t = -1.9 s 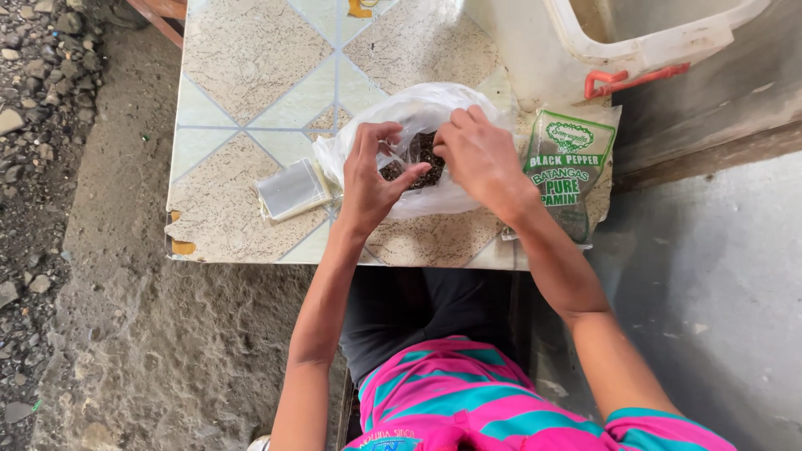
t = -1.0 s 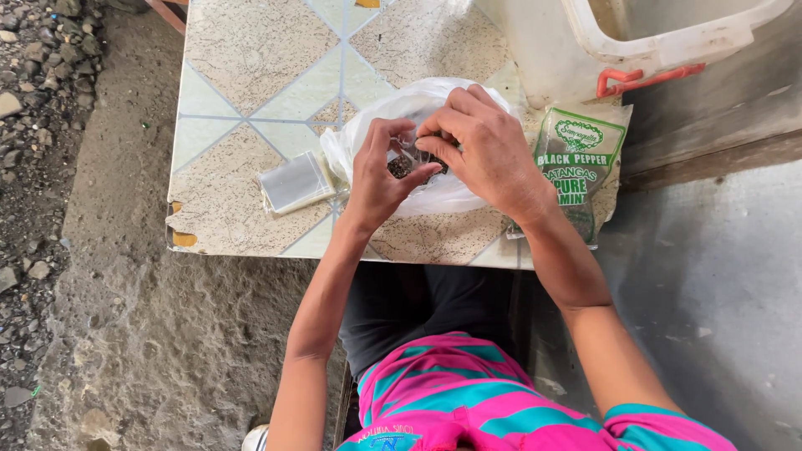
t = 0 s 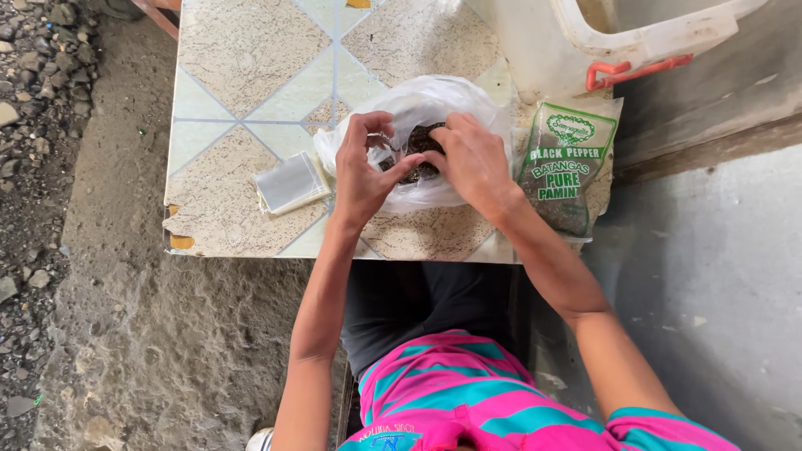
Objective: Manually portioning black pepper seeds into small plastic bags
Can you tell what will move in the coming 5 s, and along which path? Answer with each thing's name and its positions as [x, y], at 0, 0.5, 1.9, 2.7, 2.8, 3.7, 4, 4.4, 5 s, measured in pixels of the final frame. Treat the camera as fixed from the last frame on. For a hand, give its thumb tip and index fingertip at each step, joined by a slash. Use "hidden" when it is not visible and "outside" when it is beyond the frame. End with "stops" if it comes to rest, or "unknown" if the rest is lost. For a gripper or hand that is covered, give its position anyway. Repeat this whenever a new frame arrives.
small clear plastic pepper sachet: [386, 152] [391, 153] [389, 154] [389, 155] [390, 155] [393, 156] [393, 154] [399, 149] [422, 142]
left hand: [426, 157]/[390, 118] [430, 160]/[396, 118] [426, 161]/[392, 119] [429, 161]/[395, 121] [428, 161]/[394, 120] [427, 166]/[397, 124] [429, 164]/[396, 123] [426, 160]/[397, 118] [415, 157]/[412, 144]
right hand: [430, 152]/[435, 141] [428, 134]/[434, 130] [438, 158]/[439, 152] [433, 156]/[440, 150] [432, 155]/[437, 152] [417, 131]/[422, 125] [403, 138]/[411, 134] [394, 151]/[407, 138] [419, 130]/[415, 125]

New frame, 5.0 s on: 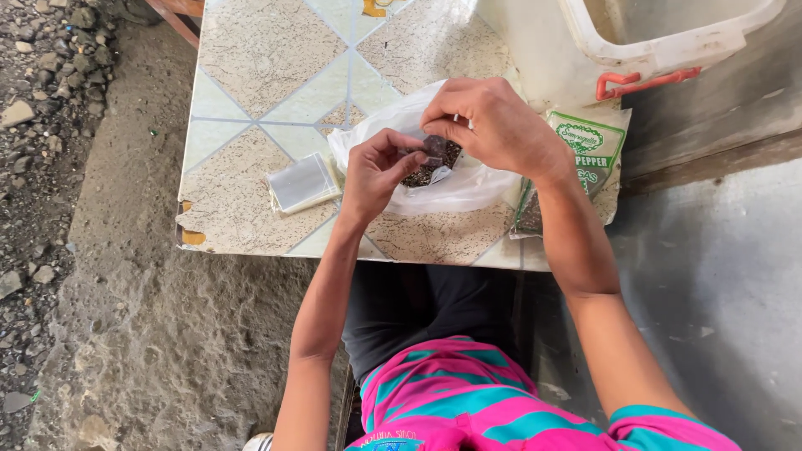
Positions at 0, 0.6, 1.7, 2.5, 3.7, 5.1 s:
small clear plastic pepper sachet: [432, 145] [423, 129] [476, 45] [487, 44] [473, 25] [493, 16]
left hand: [424, 161]/[422, 148] [426, 152]/[428, 121] [480, 31]/[477, 19] [494, 35]/[485, 31] [459, 58]/[451, 59] [482, 27]/[472, 27]
right hand: [431, 133]/[427, 128] [443, 109]/[434, 100] [496, 65]/[498, 50] [507, 30]/[503, 23] [507, 40]/[522, 42] [524, 21]/[524, 7]

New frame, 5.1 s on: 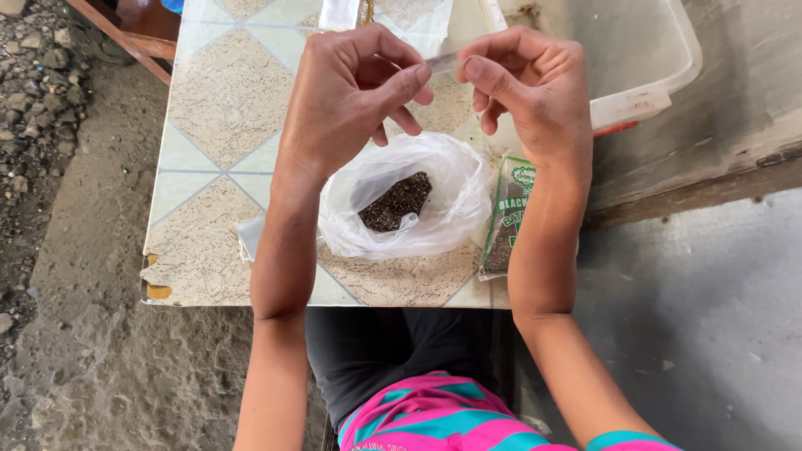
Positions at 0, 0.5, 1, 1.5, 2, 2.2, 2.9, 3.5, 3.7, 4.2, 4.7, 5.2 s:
small clear plastic pepper sachet: [442, 63] [442, 39] [438, 50] [438, 59] [437, 69] [436, 76] [459, 136] [444, 141] [447, 129] [446, 117] [442, 128] [415, 109]
left hand: [431, 73]/[422, 73] [431, 70]/[415, 65] [428, 70]/[411, 74] [427, 79]/[399, 52] [423, 98]/[435, 78] [426, 119]/[438, 82] [440, 140]/[447, 126] [445, 133]/[446, 119] [446, 122]/[445, 110] [444, 114]/[449, 102] [437, 118]/[447, 110] [408, 88]/[405, 83]
right hand: [471, 66]/[472, 52] [472, 65]/[479, 59] [461, 72]/[471, 73] [457, 85]/[493, 51] [464, 95]/[458, 78] [462, 124]/[455, 87] [481, 144]/[472, 132] [467, 145]/[464, 121] [454, 128]/[454, 112] [450, 120]/[462, 107] [458, 125]/[466, 118] [508, 122]/[506, 118]

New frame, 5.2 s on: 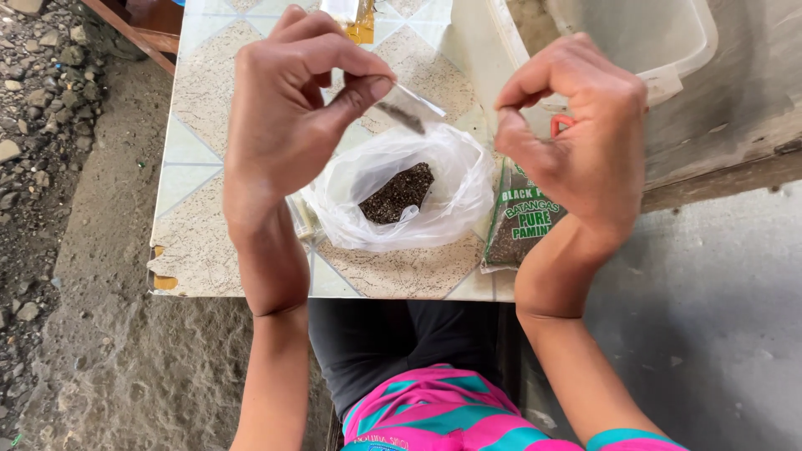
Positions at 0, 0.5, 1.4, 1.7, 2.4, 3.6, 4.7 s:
small clear plastic pepper sachet: [409, 106] [430, 113] [434, 121] [431, 125] [427, 126] [435, 119] [397, 99]
left hand: [401, 85]/[397, 80] [421, 101]/[426, 93] [423, 117]/[427, 106] [415, 117]/[416, 108] [402, 116]/[400, 109] [428, 116]/[428, 114] [414, 130]/[405, 138]
right hand: [504, 117]/[501, 113] [454, 111]/[459, 103] [448, 106]/[454, 109] [448, 112]/[452, 112] [449, 112]/[454, 112] [446, 114]/[444, 105] [404, 118]/[414, 118]

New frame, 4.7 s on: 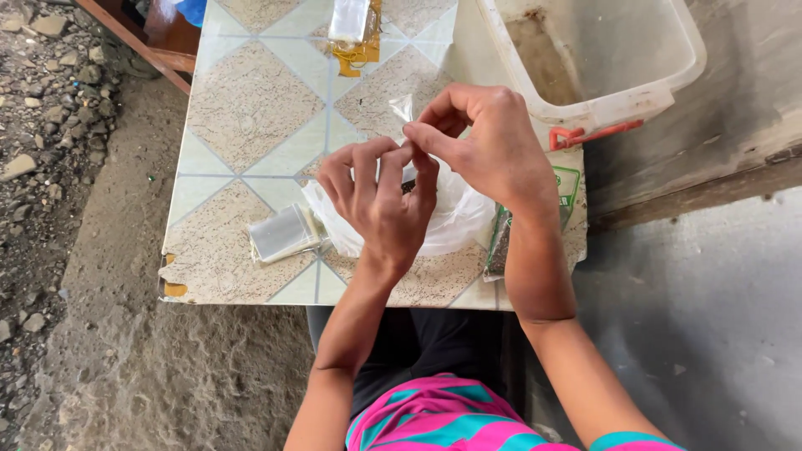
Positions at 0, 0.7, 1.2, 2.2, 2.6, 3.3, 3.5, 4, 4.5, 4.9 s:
small clear plastic pepper sachet: [405, 115] [407, 136] [411, 148] [420, 143] [421, 158] [412, 179] [415, 181] [418, 179] [411, 177] [393, 149]
left hand: [420, 145]/[412, 153] [424, 143]/[406, 111] [405, 139]/[399, 140] [434, 158]/[428, 149] [431, 167]/[425, 152] [422, 183]/[415, 178] [423, 185]/[417, 180] [414, 187]/[409, 183] [389, 185]/[380, 183] [395, 175]/[396, 180]
right hand: [412, 134]/[420, 134] [436, 139]/[436, 129] [435, 148]/[440, 138] [435, 149]/[431, 141] [429, 154]/[432, 146] [421, 167]/[424, 161] [425, 170]/[427, 162] [436, 169]/[438, 161] [449, 158]/[450, 151] [422, 167]/[426, 177]

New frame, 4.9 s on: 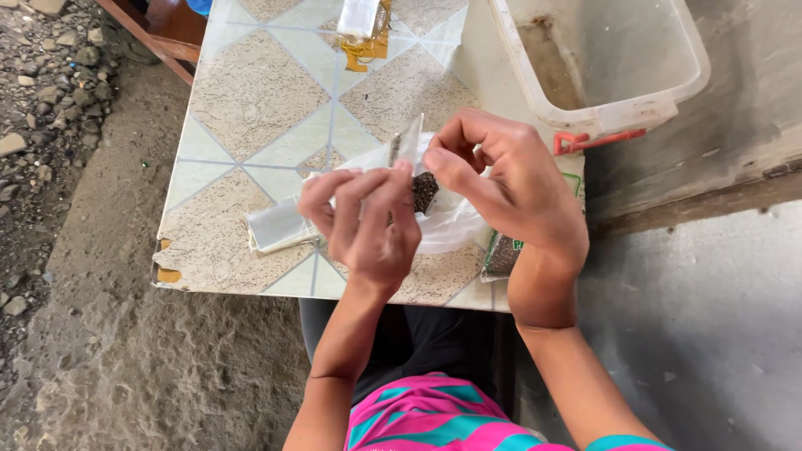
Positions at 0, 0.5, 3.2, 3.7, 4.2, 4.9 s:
small clear plastic pepper sachet: [406, 144] [410, 152] [495, 89] [480, 75] [465, 61] [484, 97]
left hand: [406, 170]/[407, 175] [426, 188]/[417, 162] [314, 233]/[294, 220] [309, 241]/[288, 227] [310, 239]/[289, 225] [314, 239]/[297, 227]
right hand: [435, 163]/[438, 173] [439, 151]/[438, 150] [492, 68]/[498, 71] unknown

